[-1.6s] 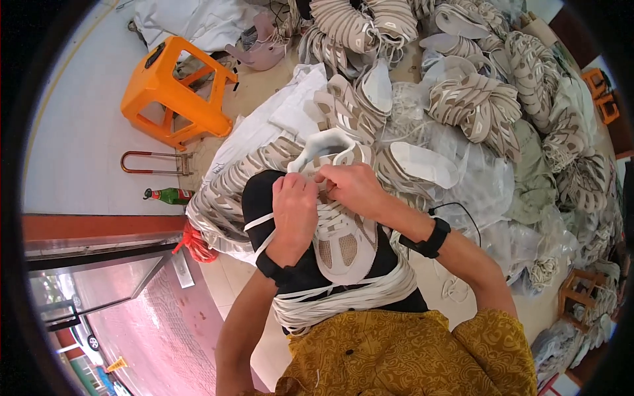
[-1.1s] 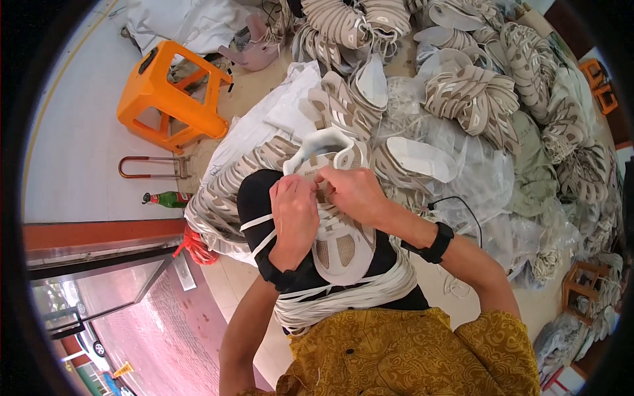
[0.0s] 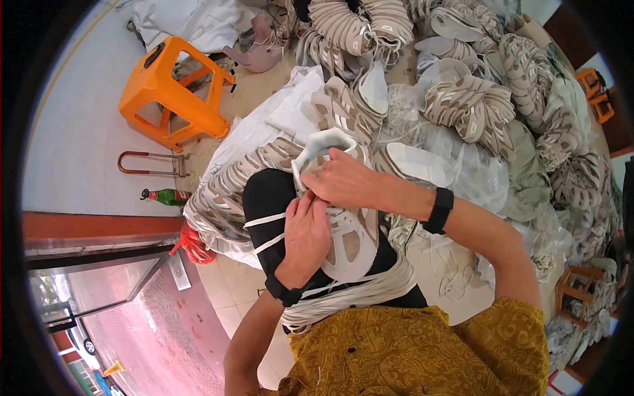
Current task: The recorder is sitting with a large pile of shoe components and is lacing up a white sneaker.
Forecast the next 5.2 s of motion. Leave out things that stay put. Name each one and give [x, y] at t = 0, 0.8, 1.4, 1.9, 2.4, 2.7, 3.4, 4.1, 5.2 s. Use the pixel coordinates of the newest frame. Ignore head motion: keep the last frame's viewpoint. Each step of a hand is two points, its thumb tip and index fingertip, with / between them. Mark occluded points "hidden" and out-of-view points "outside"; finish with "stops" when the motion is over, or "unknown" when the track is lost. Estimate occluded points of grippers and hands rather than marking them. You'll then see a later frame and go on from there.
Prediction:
flat white shoelace: [337, 213] [332, 209] [333, 209] [335, 210] [329, 208] [332, 208] [337, 205] [336, 207] [328, 198]
left hand: [323, 216]/[324, 199] [314, 185]/[314, 177] [314, 190]/[314, 187] [319, 192]/[318, 187] [299, 196]/[301, 190] [313, 192]/[310, 193] [317, 192]/[316, 185] [316, 190]/[317, 183] [133, 201]/[131, 195]
right hand: [319, 192]/[320, 183] [331, 186]/[324, 174] [328, 184]/[315, 166] [323, 181]/[311, 166] [325, 184]/[301, 166] [318, 182]/[311, 168] [331, 172]/[314, 163] [319, 179]/[301, 168] [513, 110]/[508, 82]

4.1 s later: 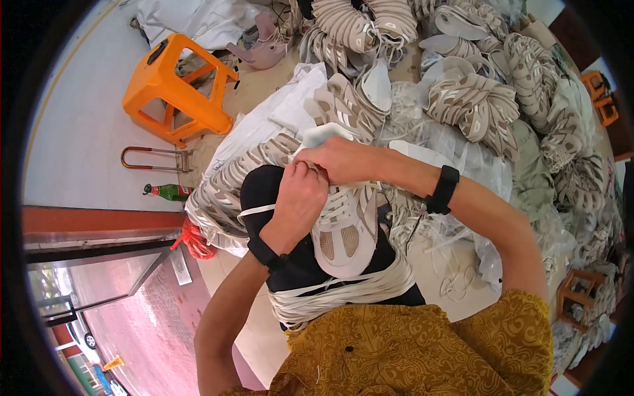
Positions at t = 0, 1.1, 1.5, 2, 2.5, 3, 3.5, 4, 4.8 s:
flat white shoelace: [337, 203] [327, 192] [323, 188] [326, 190] [335, 194] [330, 198] [331, 198] [333, 194] [326, 196]
left hand: [318, 185]/[318, 178] [135, 192]/[134, 186] [103, 225]/[100, 224] [137, 218]/[134, 207] [320, 195]/[320, 181] [316, 192]/[312, 183] [315, 186]/[317, 184] [320, 188]/[323, 182] [302, 187]/[302, 182]
right hand: [321, 174]/[302, 163] [518, 109]/[514, 81] [552, 122]/[551, 100] [530, 131]/[524, 126] [356, 179]/[337, 160] [328, 188]/[307, 164] [331, 186]/[310, 167] [371, 174]/[367, 169] [355, 187]/[340, 165]

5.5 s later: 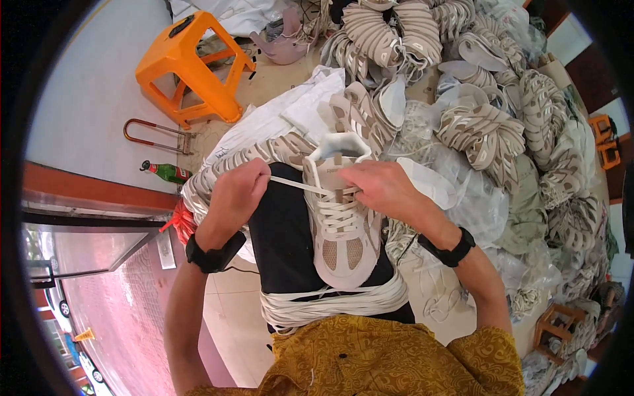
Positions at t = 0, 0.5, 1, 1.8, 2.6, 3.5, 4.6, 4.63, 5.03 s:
flat white shoelace: [335, 201] [333, 204] [340, 209] [339, 209] [340, 214] [335, 211] [338, 208] [338, 208] [336, 216]
left hand: [262, 176]/[261, 173] [264, 172]/[264, 160] [321, 196]/[322, 192] [321, 189]/[322, 184] [328, 200]/[334, 191] [329, 196]/[328, 194] [328, 195]/[332, 190] [327, 194]/[332, 189] [336, 190]/[335, 186]
right hand: [361, 186]/[340, 173] [355, 196]/[337, 182] [355, 196]/[339, 173] [352, 193]/[350, 188] [357, 211]/[351, 194] [348, 209]/[340, 182] [351, 202]/[331, 162] [351, 202]/[330, 163] [344, 204]/[344, 157]

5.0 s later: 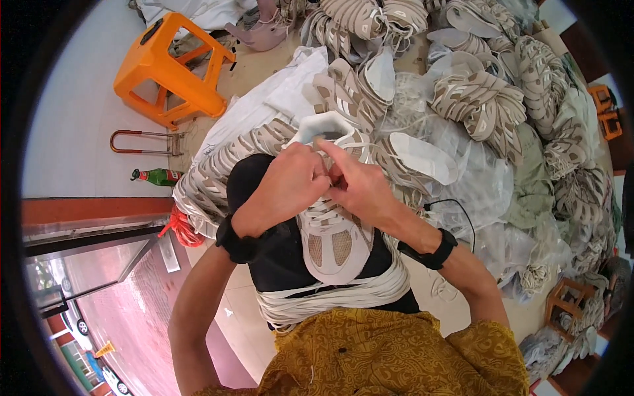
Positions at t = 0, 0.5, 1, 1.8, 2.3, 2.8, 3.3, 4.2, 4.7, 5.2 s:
flat white shoelace: [322, 207] [326, 199] [324, 196] [318, 205] [324, 203] [323, 197] [325, 197] [328, 200] [324, 193] [320, 190]
left hand: [319, 179]/[318, 173] [320, 182]/[322, 173] [306, 181]/[309, 175] [300, 189]/[310, 183] [306, 192]/[316, 189] [300, 188]/[301, 179] [302, 189]/[303, 182] [302, 195]/[304, 188] [288, 187]/[278, 197] [264, 171]/[258, 168]
right hand: [331, 192]/[324, 141] [338, 183]/[319, 145] [335, 181]/[314, 148] [328, 194]/[300, 160] [335, 190]/[303, 160] [346, 187]/[323, 159] [339, 186]/[331, 171] [339, 180]/[344, 183] [338, 178]/[342, 172] [334, 170]/[333, 166]

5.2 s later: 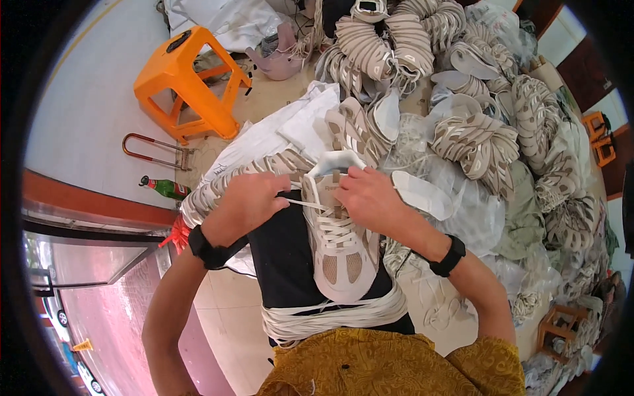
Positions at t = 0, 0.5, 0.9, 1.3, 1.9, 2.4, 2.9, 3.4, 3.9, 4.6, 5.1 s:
flat white shoelace: [334, 218] [334, 216] [336, 212] [335, 212] [331, 213] [336, 213] [334, 223] [332, 225] [333, 224] [341, 223] [348, 229]
left hand: [285, 196]/[279, 192] [218, 182]/[218, 182] [193, 183]/[194, 182] [181, 194]/[193, 186] [96, 228]/[98, 223] [94, 239]/[96, 235] [305, 202]/[305, 199] [311, 217]/[311, 212] [313, 222]/[312, 215] [339, 203]/[337, 204] [348, 205]/[347, 206]
right hand: [347, 200]/[346, 197] [362, 205]/[367, 202] [385, 203]/[383, 196] [391, 188]/[388, 176] [477, 164]/[469, 152] [560, 173]/[556, 166] [342, 214]/[328, 189] [345, 231]/[325, 198] [359, 216]/[348, 201] [364, 215]/[368, 219] [363, 222]/[370, 221]

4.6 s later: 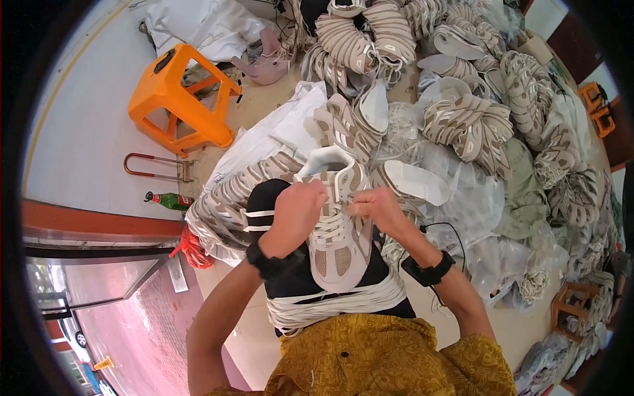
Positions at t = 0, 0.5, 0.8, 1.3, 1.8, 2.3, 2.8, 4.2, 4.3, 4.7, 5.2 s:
flat white shoelace: [330, 218] [338, 223] [334, 225] [332, 223] [332, 223] [325, 223] [284, 215] [325, 203] stops
left hand: [325, 199]/[324, 200] [336, 200]/[335, 201] [337, 199]/[339, 200] [337, 203]/[337, 201] [334, 202]/[340, 197] [320, 202]/[318, 200] [262, 189]/[275, 195] [152, 204]/[152, 197] [152, 208]/[151, 202] [174, 199]/[174, 193] [169, 205]/[170, 199]
right hand: [352, 208]/[357, 212] [351, 215]/[360, 213] [354, 209]/[359, 206] [353, 208]/[357, 203] [351, 203]/[351, 194] [353, 202]/[339, 187] [304, 229]/[302, 218] [512, 131]/[506, 130] [503, 132]/[498, 130] [361, 205]/[350, 198] [355, 212]/[347, 204]

